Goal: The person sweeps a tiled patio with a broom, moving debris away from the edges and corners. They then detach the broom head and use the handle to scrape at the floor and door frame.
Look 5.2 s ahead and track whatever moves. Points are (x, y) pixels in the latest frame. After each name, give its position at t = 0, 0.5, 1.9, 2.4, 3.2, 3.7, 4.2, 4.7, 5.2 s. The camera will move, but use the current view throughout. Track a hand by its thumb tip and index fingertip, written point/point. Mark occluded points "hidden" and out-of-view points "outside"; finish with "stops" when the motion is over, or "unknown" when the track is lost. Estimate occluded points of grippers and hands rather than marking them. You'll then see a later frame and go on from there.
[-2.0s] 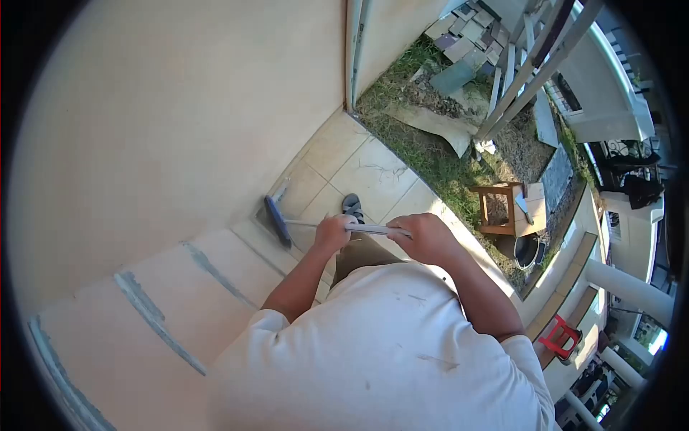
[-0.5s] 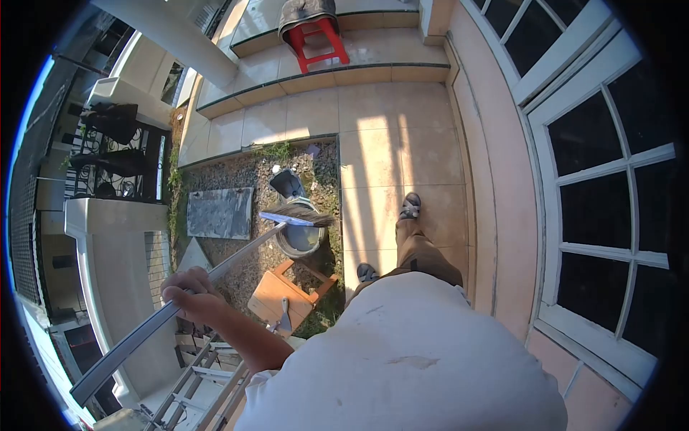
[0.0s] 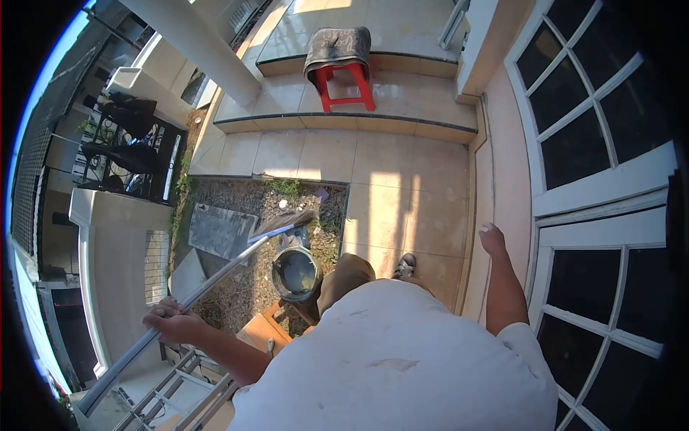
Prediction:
blue broom with silver handle: (221, 275) (183, 199) (131, 162) (116, 151) (119, 116) (136, 71) (167, 47) (212, 30) (226, 4)
left hand: (139, 316)/(160, 317) (146, 199)/(160, 207) (113, 169)/(121, 174) (93, 154)/(96, 165) (114, 116)/(116, 120) (131, 71)/(132, 77) (162, 44)/(163, 44) (193, 52)/(194, 54) (204, 41)/(204, 43)
right hand: (479, 234)/(483, 228) (395, 183)/(399, 185) (320, 76)/(321, 79) (212, 85)/(213, 85) (221, 108)/(226, 107) (174, 73)/(179, 77) (172, 46)/(172, 50) (208, 34)/(209, 34) (226, 4)/(225, 5)

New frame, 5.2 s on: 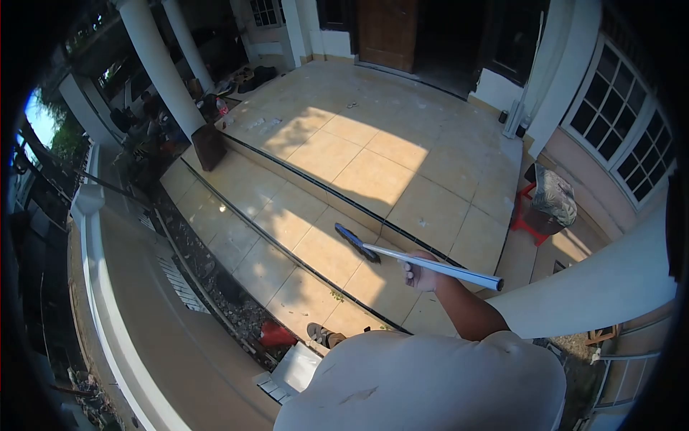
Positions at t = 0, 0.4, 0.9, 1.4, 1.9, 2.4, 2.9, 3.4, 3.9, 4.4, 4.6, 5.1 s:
blue broom with silver handle: (404, 258) (340, 264) (232, 203) (170, 198) (166, 168) (166, 156) (169, 156) (178, 161) (192, 166) (169, 151) (161, 150) (171, 166)
left hand: (288, 378)/(287, 379) (216, 287)/(215, 285) (233, 230)/(232, 206) (184, 204)/(180, 212) (177, 182)/(177, 183) (174, 169)/(175, 168) (176, 168)/(176, 168) (184, 174)/(188, 177) (200, 183)/(204, 185) (173, 163)/(176, 165) (165, 163)/(166, 165) (171, 178)/(173, 180)
right hand: (409, 258)/(404, 263) (343, 277)/(343, 275) (236, 214)/(240, 217) (190, 162)/(188, 163) (181, 139)/(185, 139) (172, 137)/(174, 138) (164, 153)/(168, 153) (172, 154)/(176, 156) (188, 153)/(192, 154) (163, 139)/(163, 138) (154, 144)/(155, 143) (155, 159)/(159, 160)

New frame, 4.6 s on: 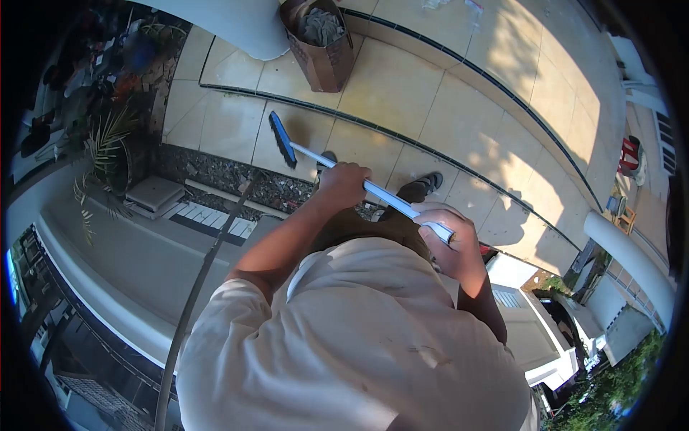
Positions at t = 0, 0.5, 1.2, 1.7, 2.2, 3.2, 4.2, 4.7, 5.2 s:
blue broom with silver handle: (339, 168) (378, 179) (387, 188) (492, 243) (498, 252) (504, 257) (492, 256) (508, 276) (504, 263)
left hand: (363, 189)/(365, 187) (401, 209)/(407, 209) (404, 221)/(404, 211) (431, 210)/(430, 197) (440, 219)/(444, 208) (485, 264)/(484, 265) (472, 274)/(474, 276) (486, 300)/(488, 295) (484, 281)/(484, 278)
right hand: (425, 229)/(422, 218) (452, 256)/(460, 249) (442, 241)/(442, 230) (519, 298)/(519, 293) (501, 313)/(505, 307) (520, 302)/(517, 305) (514, 324)/(508, 323) (520, 351)/(509, 352) (527, 321)/(521, 325)

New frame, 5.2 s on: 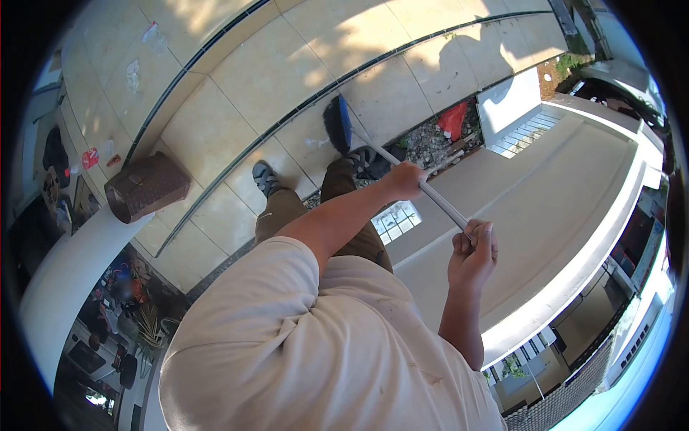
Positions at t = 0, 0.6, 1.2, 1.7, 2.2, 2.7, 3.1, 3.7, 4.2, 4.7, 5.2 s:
blue broom with silver handle: (396, 163) (377, 203) (299, 218) (433, 121) (444, 126) (447, 97) (513, 74) (333, 167) (425, 110) (510, 87) (465, 90)
left hand: (421, 188)/(418, 184) (367, 221)/(385, 190) (338, 217)/(337, 211) (451, 146)/(456, 145) (469, 152)/(475, 151) (462, 115)/(464, 115) (532, 97)/(535, 98) (372, 160)/(371, 151) (456, 114)/(449, 105) (529, 113)/(529, 108) (478, 112)/(479, 110)
right hand: (489, 220)/(478, 240) (444, 296)/(423, 308) (381, 257)/(368, 271) (543, 147)/(530, 154) (576, 163)/(561, 180) (532, 97)/(543, 104) (602, 95)/(606, 108) (450, 141)/(447, 136) (520, 109)/(516, 109) (594, 122)/(589, 124) (549, 118)/(548, 119)

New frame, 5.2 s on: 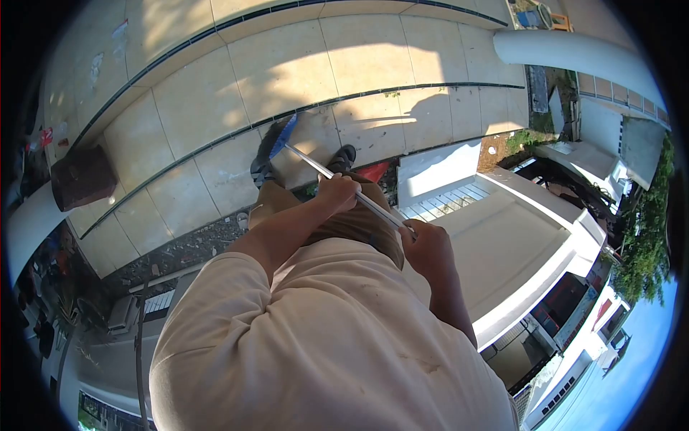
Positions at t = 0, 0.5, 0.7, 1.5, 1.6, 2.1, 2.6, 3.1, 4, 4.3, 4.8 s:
blue broom with silver handle: (332, 177) (388, 156) (440, 149) (229, 240) (184, 248) (132, 248) (74, 227) (76, 214) (138, 179) (72, 210) (89, 195)
left hand: (352, 195)/(356, 192) (401, 171)/(397, 170) (449, 167)/(443, 165) (312, 205)/(302, 200) (258, 203)/(247, 201) (182, 187)/(181, 190) (108, 187)/(108, 192) (106, 198)/(110, 194) (205, 176)/(216, 159) (115, 177)/(119, 178) (116, 198)/(121, 189)
right hand: (403, 227)/(407, 225) (466, 187)/(467, 182) (511, 186)/(511, 185) (484, 317)/(493, 311) (404, 325)/(400, 316) (198, 314)/(180, 320) (85, 268)/(82, 262) (70, 287)/(65, 270) (222, 294)/(229, 299) (75, 275)/(73, 271) (76, 283)/(78, 271)

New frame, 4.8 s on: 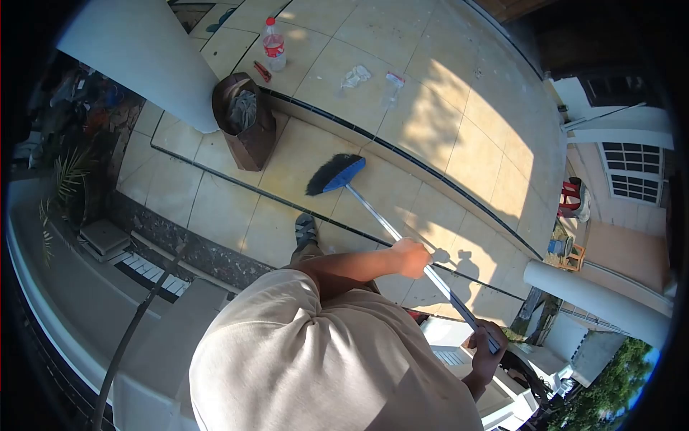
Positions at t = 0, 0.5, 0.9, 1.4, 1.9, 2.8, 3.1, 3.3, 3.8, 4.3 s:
blue broom with silver handle: (401, 239) (384, 222) (436, 256) (412, 149) (449, 180) (528, 51) outside (425, 3) outside (459, 13)
crumpled white paper scrap: (355, 77) (355, 77) (355, 77) (380, 81) (408, 87) (412, 65) (412, 65) (412, 65) (412, 65) hidden
clear plastic bag with red strip: (392, 88) (392, 88) (392, 88) (392, 88) (435, 117) stops
left hand: (418, 267)/(419, 264) (393, 250)/(397, 247) (445, 300)/(446, 298) (424, 181)/(419, 176) (451, 221)/(451, 219) (527, 102)/(521, 97) (424, 26)/(413, 25) (444, 47)/(430, 51) (469, 39)/(481, 40) (453, 45)/(450, 46)
right hand: (480, 329)/(478, 323) (448, 315)/(453, 301) (513, 384)/(504, 381) (474, 267)/(475, 258) (505, 305)/(505, 300) (655, 160)/(645, 170) (521, 18)/(517, 14) (524, 23)/(518, 21) (595, 25)/(585, 40) (527, 41)/(524, 40)

